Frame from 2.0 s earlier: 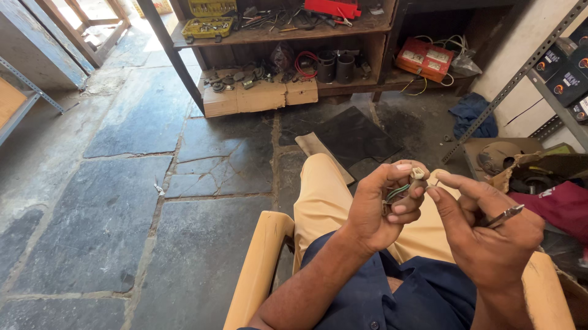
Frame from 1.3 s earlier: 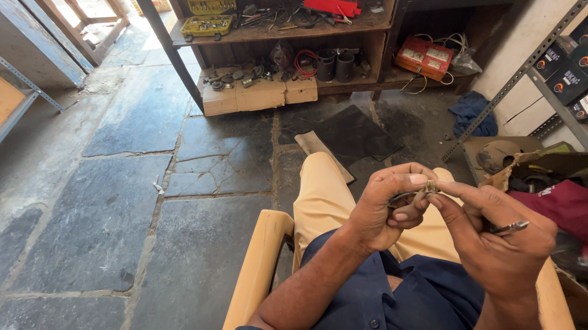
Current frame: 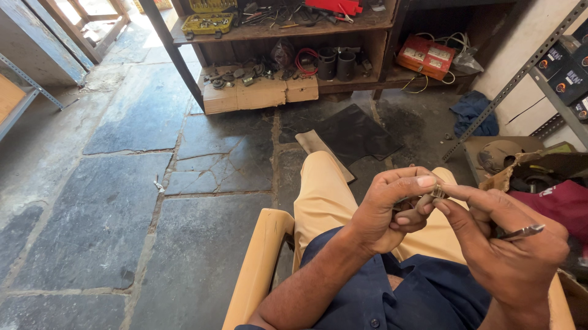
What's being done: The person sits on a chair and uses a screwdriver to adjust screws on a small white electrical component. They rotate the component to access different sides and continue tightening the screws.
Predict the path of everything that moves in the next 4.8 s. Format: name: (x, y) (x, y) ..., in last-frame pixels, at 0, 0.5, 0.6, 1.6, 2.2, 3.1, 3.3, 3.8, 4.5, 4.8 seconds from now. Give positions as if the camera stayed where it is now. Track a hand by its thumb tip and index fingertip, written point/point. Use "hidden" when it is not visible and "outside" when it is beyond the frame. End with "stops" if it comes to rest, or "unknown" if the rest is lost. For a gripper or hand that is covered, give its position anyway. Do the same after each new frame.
small white electrical connector with wires: (436, 192) (438, 193) (438, 194) (436, 190) (441, 192) (448, 186) (455, 186) (453, 186) (452, 182) (448, 181)
green-handled screwdriver: (512, 236) (510, 236) (509, 237) (522, 245) (520, 241) (513, 224) (521, 221) (517, 221) (515, 227) (512, 228)
left hand: (423, 178)/(432, 190) (426, 179)/(434, 191) (425, 181)/(435, 193) (423, 173)/(431, 199) (427, 175)/(433, 198) (429, 176)/(447, 191) (435, 181)/(448, 204) (444, 195)/(445, 181) (441, 193)/(443, 175) (436, 190)/(439, 176)
right hand: (442, 198)/(452, 177) (444, 199)/(455, 179) (442, 200)/(454, 179) (451, 198)/(465, 184) (452, 195)/(465, 183) (452, 194)/(459, 175) (459, 188)/(465, 177) (461, 188)/(462, 178) (463, 185)/(467, 173) (457, 188)/(462, 173)

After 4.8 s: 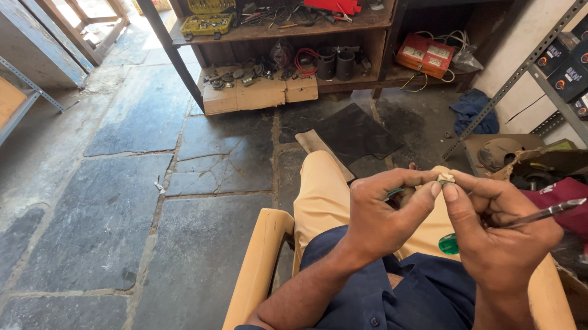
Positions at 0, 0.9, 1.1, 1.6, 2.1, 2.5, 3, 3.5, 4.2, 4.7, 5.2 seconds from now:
small white electrical connector with wires: (446, 179) (442, 179) (442, 178) (449, 185) (442, 182) (451, 183) (450, 184) (452, 178) (447, 173) (397, 147) (370, 132)
green-handled screwdriver: (510, 225) (508, 222) (505, 221) (504, 220) (493, 228) (489, 237) (490, 238) (487, 234) (487, 230) (460, 242) (388, 234)
left hand: (434, 187)/(437, 173) (431, 183)/(433, 172) (433, 181)/(436, 167) (439, 189)/(437, 181) (430, 188)/(431, 177) (435, 191)/(437, 182) (433, 191)/(437, 184) (431, 191)/(440, 181) (429, 187)/(439, 178) (385, 149)/(404, 150) (355, 136)/(377, 124)
right hand: (454, 185)/(460, 171) (452, 185)/(457, 169) (449, 182)/(451, 170) (453, 187)/(459, 179) (451, 189)/(457, 180) (457, 193)/(458, 185) (452, 192)/(454, 178) (457, 193)/(460, 186) (457, 193)/(460, 185) (517, 192)/(429, 188) (396, 211)/(382, 182)

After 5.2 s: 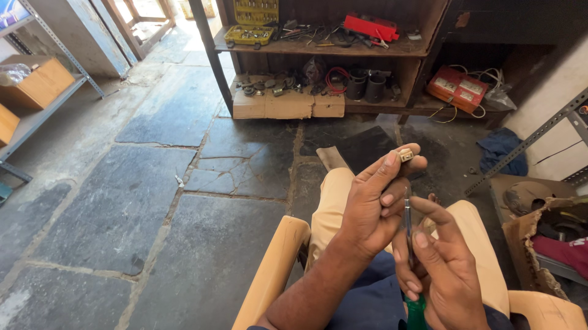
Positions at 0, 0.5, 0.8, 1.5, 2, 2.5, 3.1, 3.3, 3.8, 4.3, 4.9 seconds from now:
small white electrical connector with wires: (405, 155) (400, 156) (401, 160) (428, 183) (470, 225) (461, 211) (447, 197) stops
green-handled screwdriver: (411, 257) (470, 254) (490, 261) (480, 274) (500, 284) (496, 282) (470, 286) (471, 285) (472, 284) (479, 291) (469, 283)
left hand: (390, 156)/(413, 147) (385, 158)/(407, 151) (385, 163)/(408, 150) (412, 180)/(418, 179) (452, 213)/(461, 214) (443, 203)/(451, 212) (429, 187)/(448, 203) (430, 191)/(443, 205) (434, 191)/(447, 205) (430, 191)/(440, 203) (431, 192)/(441, 201)
right hand: (422, 235)/(410, 205) (483, 243)/(483, 201) (490, 267)/(506, 218) (475, 260)/(479, 223) (463, 232)/(495, 235) (474, 230)/(491, 217) (457, 242)/(467, 227) (458, 241)/(467, 227) (457, 234)/(470, 221) (463, 250)/(474, 238) (453, 237)/(468, 228)

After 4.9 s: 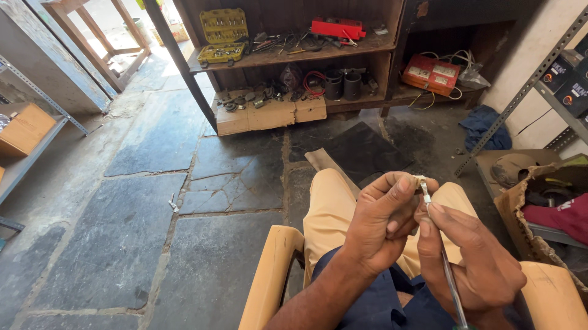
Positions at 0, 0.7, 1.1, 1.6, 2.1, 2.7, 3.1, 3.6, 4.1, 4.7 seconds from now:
green-handled screwdriver: (446, 261) (446, 260) (449, 260) (446, 261) (449, 265) (449, 265) (449, 265) (433, 264) (429, 263) (434, 266)
right hand: (425, 219)/(438, 208) (426, 217)/(439, 208) (427, 217)/(441, 208) (426, 218)/(438, 208) (431, 223)/(441, 211) (434, 222)/(442, 203) (432, 221)/(442, 202) (417, 209)/(426, 191) (413, 217)/(425, 197) (417, 230)/(434, 204)

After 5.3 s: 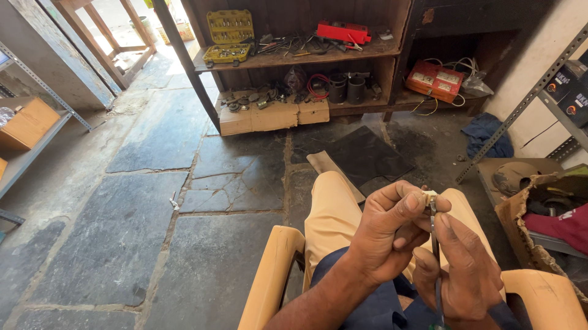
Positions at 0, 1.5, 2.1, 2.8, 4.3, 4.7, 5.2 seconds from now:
right hand: (421, 245)/(442, 214) (425, 243)/(441, 217) (424, 240)/(439, 216) (423, 237)/(435, 213) (421, 236)/(439, 216) (425, 235)/(443, 218) (421, 233)/(441, 214)

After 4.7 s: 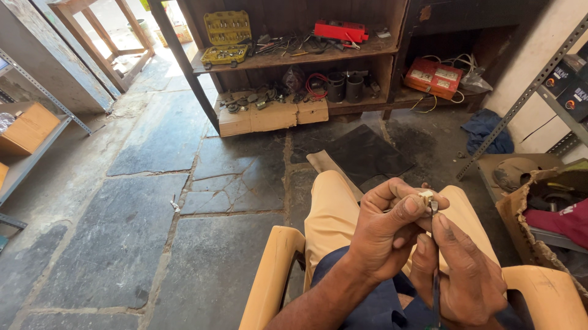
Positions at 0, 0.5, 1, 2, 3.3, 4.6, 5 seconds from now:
small white electrical connector with wires: (427, 195) (424, 195) (428, 198) (426, 198) (422, 195) (420, 186) (423, 188)
left hand: (410, 197)/(411, 205) (409, 198)/(411, 202) (411, 199)/(414, 206) (409, 200)/(413, 204) (407, 196)/(410, 202) (399, 185)/(414, 181) (403, 187)/(419, 178)

